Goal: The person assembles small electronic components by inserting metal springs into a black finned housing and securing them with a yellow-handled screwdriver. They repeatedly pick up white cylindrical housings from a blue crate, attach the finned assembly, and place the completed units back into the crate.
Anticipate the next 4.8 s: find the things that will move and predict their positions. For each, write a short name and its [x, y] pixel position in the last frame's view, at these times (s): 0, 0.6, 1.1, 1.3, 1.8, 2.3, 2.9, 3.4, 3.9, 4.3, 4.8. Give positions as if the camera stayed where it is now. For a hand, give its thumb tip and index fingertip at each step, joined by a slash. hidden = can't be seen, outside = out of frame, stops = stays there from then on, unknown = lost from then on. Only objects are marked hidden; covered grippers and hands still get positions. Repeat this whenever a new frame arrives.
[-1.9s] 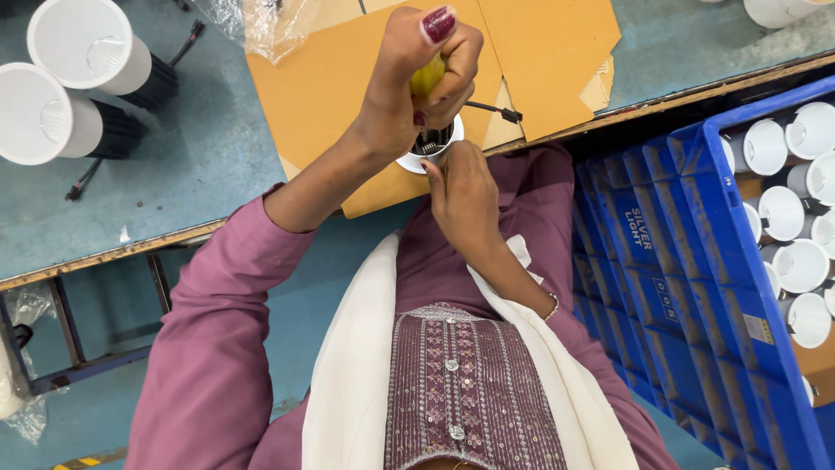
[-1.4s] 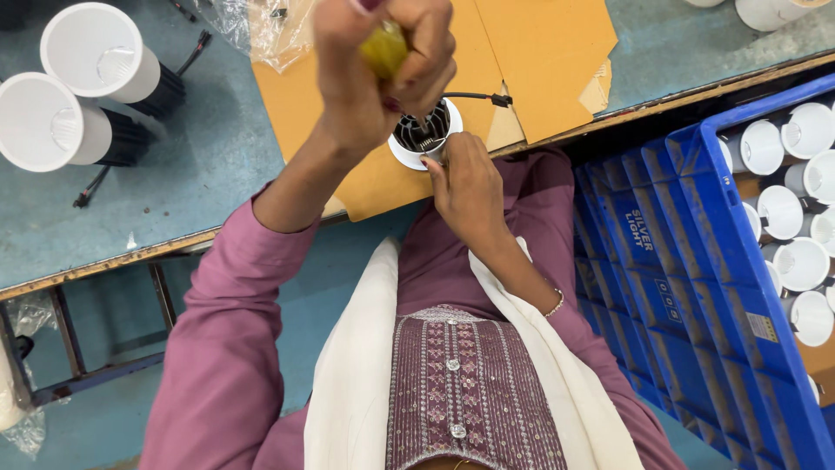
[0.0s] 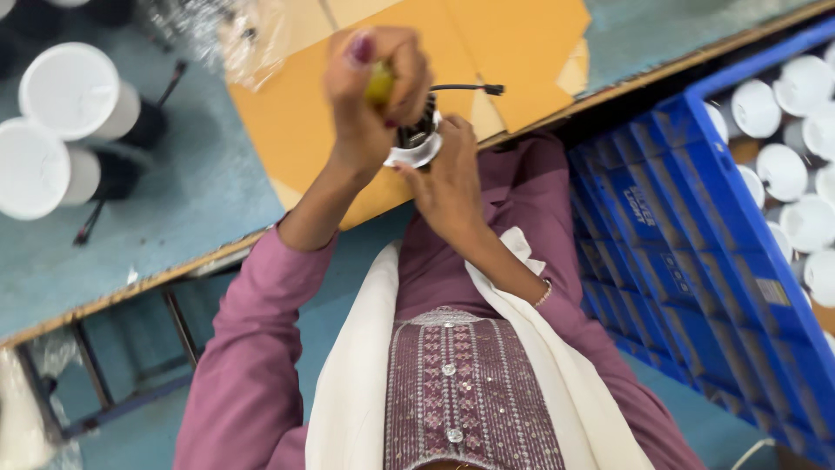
yellow-handled screwdriver: [382, 94] [262, 126] [281, 146] [283, 143] [282, 128] [347, 141] [494, 118] [627, 9] outside stops
white light housing with black fins: [415, 134] [524, 117] outside outside outside outside stops
white light housing with black fins: [59, 171] [59, 171] [59, 171] [59, 171] [59, 171] [59, 171] [59, 171] [59, 171] [30, 190] [96, 193] [379, 113]
left hand: [354, 38]/[389, 100] [300, 140]/[314, 134] [351, 130]/[339, 128] [342, 131]/[330, 130] [331, 129]/[323, 125] [418, 109]/[407, 114] [547, 97]/[542, 64] [147, 170]/[79, 202] [131, 180]/[48, 198] [214, 206]/[122, 187] [377, 90]/[402, 76]
right hand: [400, 162]/[433, 125] [550, 150]/[548, 108] outside outside outside outside [515, 134]/[517, 100] [611, 6]/outside outside outside outside

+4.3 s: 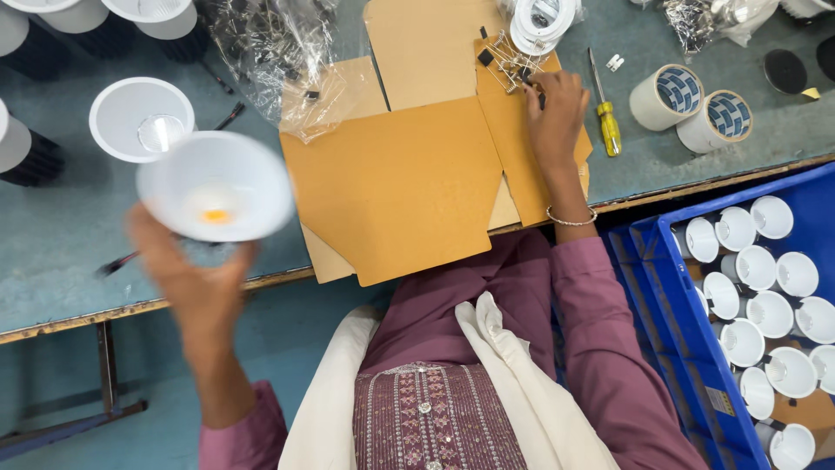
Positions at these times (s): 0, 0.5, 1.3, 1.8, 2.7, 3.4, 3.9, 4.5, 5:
white light housing with black fins: [213, 196] [441, 184] [442, 171] [442, 171] [442, 171] [452, 166] [450, 185] [461, 187] [471, 187]
metal spring clip with black tip: [538, 91] [600, 119] [562, 171] [451, 182] [521, 191] [488, 203] [458, 204] [459, 209] [468, 205]
left hand: [257, 229]/[180, 193] [421, 165]/[442, 159] [542, 147]/[546, 145] [439, 176]/[442, 172] [428, 152]/[419, 63] [456, 189]/[435, 131] [451, 208]/[451, 158] [449, 182]/[458, 166] [454, 189]/[460, 172]
right hand: [527, 89]/[533, 80] [613, 130]/[608, 125] [581, 183]/[581, 169] [463, 182]/[456, 178] [525, 196]/[506, 189] [501, 214]/[484, 218] [470, 211]/[456, 220] [463, 213]/[448, 228] [472, 212]/[457, 224]

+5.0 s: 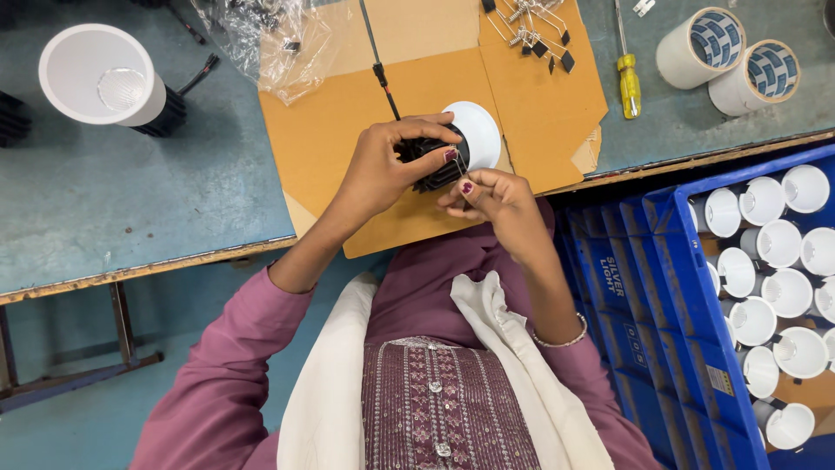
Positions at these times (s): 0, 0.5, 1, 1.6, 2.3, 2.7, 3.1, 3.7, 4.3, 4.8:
yellow-handled screwdriver: [625, 60] [625, 60] [625, 60] [625, 60] [625, 60] [625, 60] [625, 60] [786, 81] [386, 93] [403, 111]
white light housing with black fins: [453, 146] [450, 145] [450, 147] [445, 150] [454, 149] [472, 148] [425, 151] [423, 143] [409, 154] [405, 165]
metal spring clip with black tip: [462, 174] [453, 174] [461, 161] [457, 161] [458, 153] [462, 173] hidden hidden [413, 174] [414, 177]
left hand: [446, 156]/[452, 137] [444, 151]/[446, 139] [436, 167]/[446, 147] [433, 166]/[446, 145] [439, 158]/[453, 130] [462, 156]/[498, 95] [595, 171]/[621, 149] [718, 89]/[727, 51] [355, 17]/[388, 80] [379, 40]/[395, 108]
right hand: [465, 182]/[451, 195] [458, 183]/[444, 200] [465, 176]/[456, 122] [461, 160]/[453, 129] [474, 154]/[459, 124] [462, 175]/[476, 170] [423, 192]/[437, 182] [430, 186]/[443, 185] [410, 177]/[425, 185] [411, 179]/[422, 187]

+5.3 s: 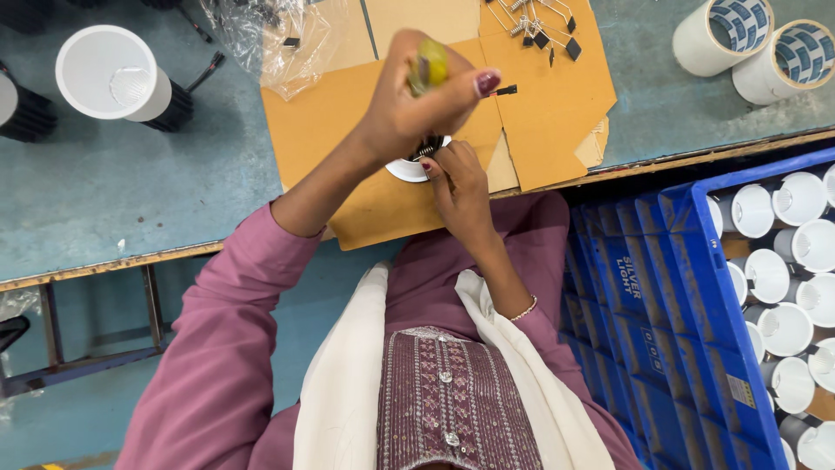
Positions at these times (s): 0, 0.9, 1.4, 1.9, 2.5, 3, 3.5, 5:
yellow-handled screwdriver: [428, 91] [457, 55] [467, 53] [475, 54] [426, 100] [315, 116] [284, 126] [284, 126]
white light housing with black fins: [417, 146] [434, 133] [442, 139] [442, 138] [438, 136] [429, 122] stops
metal spring clip with black tip: [425, 154] [439, 155] [443, 151] [444, 147] hidden hidden hidden hidden
metal spring clip with black tip: hidden hidden hidden hidden hidden [539, 36] [548, 42] [461, 173]
left hand: [485, 79]/[439, 119] [507, 18]/[462, 52] [495, 15]/[463, 47] [497, 18]/[460, 51] [438, 93]/[398, 97] [369, 93]/[350, 58] [387, 105]/[381, 88] [458, 172]/[460, 158]
right hand: [424, 160]/[434, 165] [454, 140]/[444, 160] [435, 158]/[453, 160] [439, 158]/[454, 150] [415, 163]/[448, 103] [538, 39]/[547, 27] [579, 32]/[568, 18] [473, 183]/[450, 170]

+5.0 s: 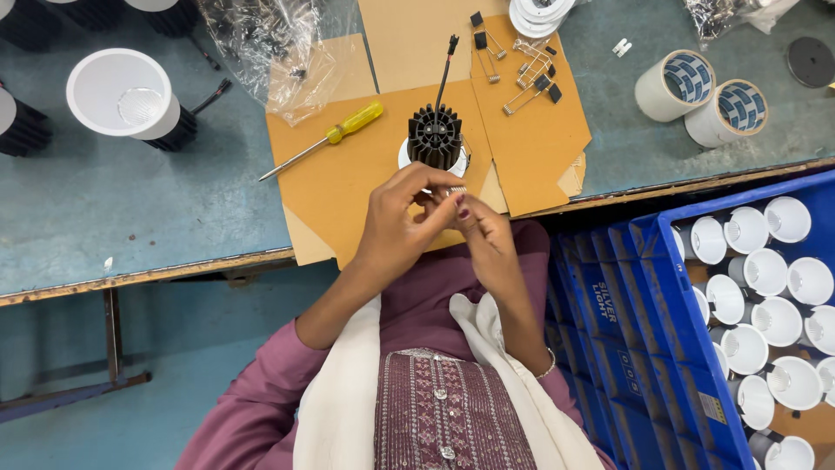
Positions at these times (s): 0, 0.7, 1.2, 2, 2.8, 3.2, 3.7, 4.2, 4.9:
white light housing with black fins: [434, 144] [434, 144] [434, 144] [455, 143] [435, 158] [437, 161] stops
metal spring clip with black tip: [454, 197] [459, 214] [471, 210] [492, 204] [442, 177] [445, 184] [446, 192] stops
left hand: [454, 195]/[455, 182] [451, 210]/[452, 201] [431, 192]/[446, 117] [460, 162]/[529, 99] [427, 189]/[432, 144] [434, 161]/[438, 147] [433, 171]/[437, 159] stops
right hand: [464, 207]/[442, 195] [468, 213]/[463, 211] [475, 223]/[458, 218] [508, 212]/[485, 211] [453, 184]/[439, 195] [448, 194]/[433, 206] [448, 200]/[438, 204] [447, 199]/[429, 209] [442, 199]/[427, 208]

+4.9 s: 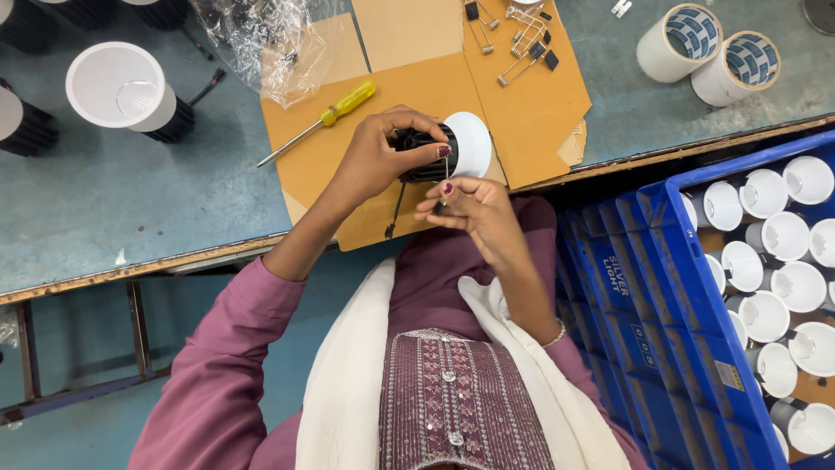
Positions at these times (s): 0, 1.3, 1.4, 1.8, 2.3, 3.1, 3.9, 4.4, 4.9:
yellow-handled screwdriver: [322, 121] [322, 121] [322, 121] [322, 121] [322, 121] [329, 118] [421, 100] [452, 113] [456, 107]
white light housing with black fins: [444, 149] [445, 156] [447, 157] [454, 156] [460, 153] [434, 153] [429, 159] [415, 162] [412, 155]
metal spring clip with black tip: [445, 176] [455, 162] [457, 162] [465, 158] [475, 151] [447, 174] [435, 173] hidden hidden
left hand: [437, 152]/[439, 141] [443, 161]/[449, 143] [444, 162]/[448, 145] [449, 166]/[461, 148] [459, 167]/[472, 144] [368, 106]/[349, 76] [405, 21]/[429, 89] [484, 84]/[461, 129] [471, 72]/[451, 123]
right hand: [448, 185]/[433, 195] [466, 161]/[451, 139] [470, 159]/[452, 138] [474, 157]/[467, 140] [488, 160]/[473, 139] [438, 178]/[450, 185] [433, 177]/[440, 183] [438, 183]/[444, 180] [435, 184]/[433, 184]

